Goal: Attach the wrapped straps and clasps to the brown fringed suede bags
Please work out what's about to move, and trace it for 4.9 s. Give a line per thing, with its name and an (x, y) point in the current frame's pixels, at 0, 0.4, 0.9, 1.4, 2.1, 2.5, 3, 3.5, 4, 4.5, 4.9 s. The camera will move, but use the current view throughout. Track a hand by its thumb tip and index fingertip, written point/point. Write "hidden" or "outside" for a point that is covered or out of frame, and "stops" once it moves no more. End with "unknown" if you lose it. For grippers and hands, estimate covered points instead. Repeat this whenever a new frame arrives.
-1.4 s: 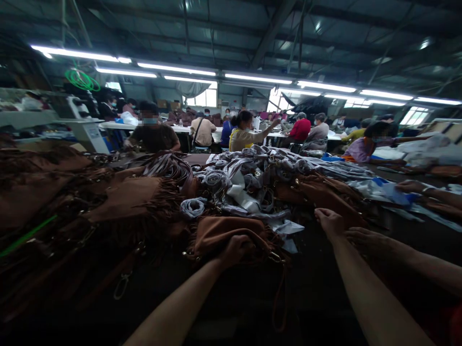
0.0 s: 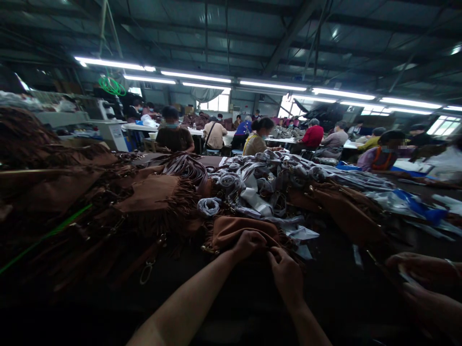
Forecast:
coiled white-wrapped strap with clasps: (209, 206) (209, 206) (209, 206) (209, 206) (212, 206) (230, 220) (228, 235) (227, 238) (225, 237) stops
left hand: (266, 246)/(267, 244) (267, 247)/(267, 243) (263, 241)/(264, 241) (266, 239)/(265, 239) (211, 202)/(213, 200) (232, 208)/(235, 202) (228, 229)/(234, 226) (246, 225)/(249, 219) unknown
right hand: (271, 252)/(270, 249) (268, 254)/(266, 253) (265, 244)/(264, 247) (266, 244)/(263, 245) (267, 246)/(263, 245) (267, 242)/(264, 241) (268, 243)/(264, 242) (267, 243)/(263, 242) (267, 244)/(263, 243) (266, 242)/(263, 242) (266, 239)/(263, 241)

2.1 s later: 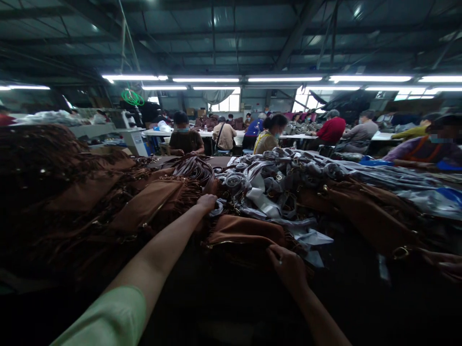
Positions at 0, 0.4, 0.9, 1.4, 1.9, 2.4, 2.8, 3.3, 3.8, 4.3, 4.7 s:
coiled white-wrapped strap with clasps: (216, 207) (231, 222) (231, 237) (229, 240) (227, 239) (225, 239) (226, 237) (227, 238) stops
left hand: (214, 203)/(217, 201) (232, 210)/(236, 203) (230, 230)/(237, 228) (247, 228)/(251, 221) unknown
right hand: (270, 250)/(267, 249) (271, 246)/(268, 245) (271, 247)/(267, 245) (271, 247)/(267, 246) (270, 248)/(267, 247) (270, 246)/(267, 246) (269, 243)/(267, 244) (269, 242)/(266, 244) (266, 246)/(270, 245) (280, 227)/(278, 227) (268, 237)/(267, 239)

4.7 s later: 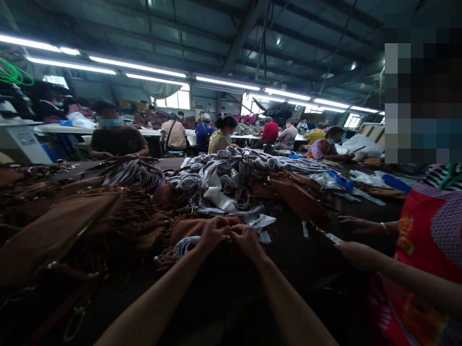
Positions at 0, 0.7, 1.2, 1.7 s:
left hand: (231, 227)/(229, 224) (233, 231)/(233, 231) stops
right hand: (228, 231)/(227, 233) (232, 229)/(233, 223) (244, 214)/(243, 213) (235, 229)/(236, 227)

